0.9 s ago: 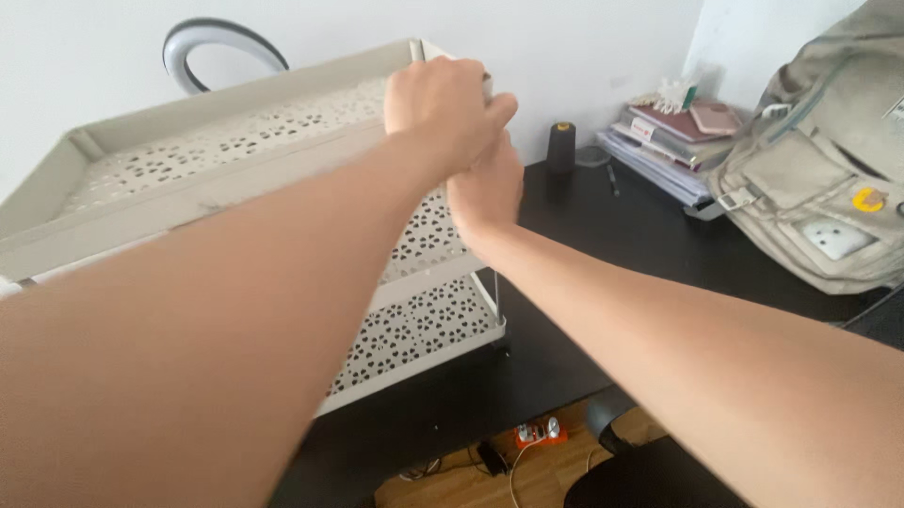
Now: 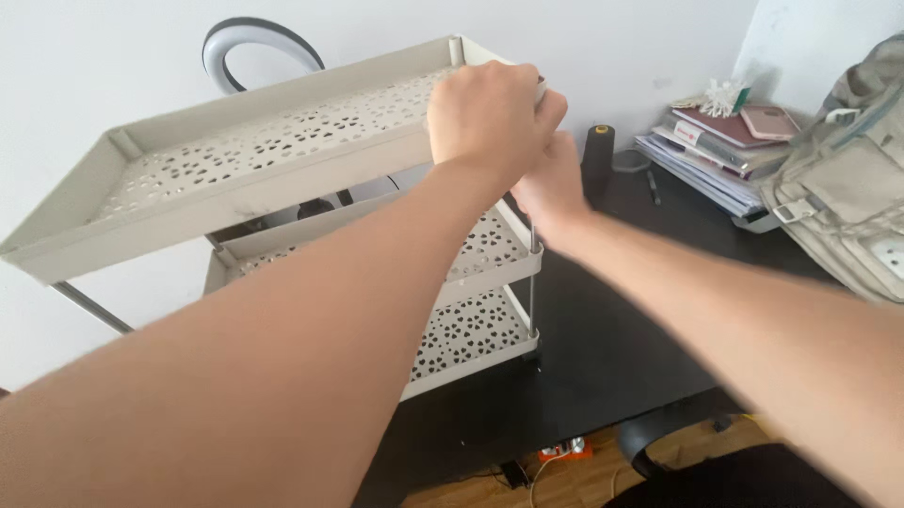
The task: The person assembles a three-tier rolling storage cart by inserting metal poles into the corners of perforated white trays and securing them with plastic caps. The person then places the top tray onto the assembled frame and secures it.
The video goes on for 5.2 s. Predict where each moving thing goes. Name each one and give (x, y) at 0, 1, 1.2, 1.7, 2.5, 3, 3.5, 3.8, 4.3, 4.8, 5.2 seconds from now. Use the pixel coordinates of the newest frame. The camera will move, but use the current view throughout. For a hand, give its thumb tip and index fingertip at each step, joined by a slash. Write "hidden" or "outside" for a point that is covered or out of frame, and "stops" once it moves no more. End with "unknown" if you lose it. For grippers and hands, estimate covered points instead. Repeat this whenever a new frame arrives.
white perforated tray: (282, 141) (280, 135) (281, 120) (296, 88) (277, 139) (269, 138) (278, 143) (270, 135) (267, 142) (323, 131) (323, 131)
left hand: (547, 93)/(518, 111) (537, 100)/(507, 85) (525, 119)/(513, 53) (543, 86)/(513, 87) (536, 92)/(511, 94) (537, 86)/(507, 94) (533, 91)/(507, 98) (529, 102)/(502, 91) (488, 107)/(466, 109) outside outside
right hand: (497, 136)/(502, 160) (497, 137)/(510, 176) (514, 118)/(517, 172) (541, 140)/(514, 166) (507, 135)/(500, 139) (490, 133)/(494, 152) (494, 124)/(510, 160) (496, 136)/(503, 159) (499, 130)/(520, 123) outside outside

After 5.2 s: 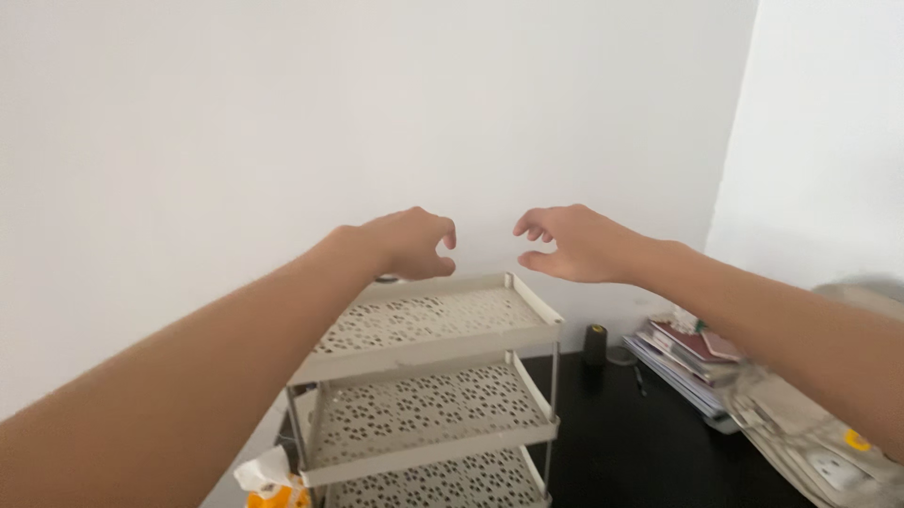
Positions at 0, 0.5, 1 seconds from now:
left hand: (443, 269)/(445, 246) (392, 258)/(394, 236) (385, 257)/(387, 237)
right hand: (524, 260)/(522, 233) (483, 261)/(479, 228) (475, 267)/(471, 232)

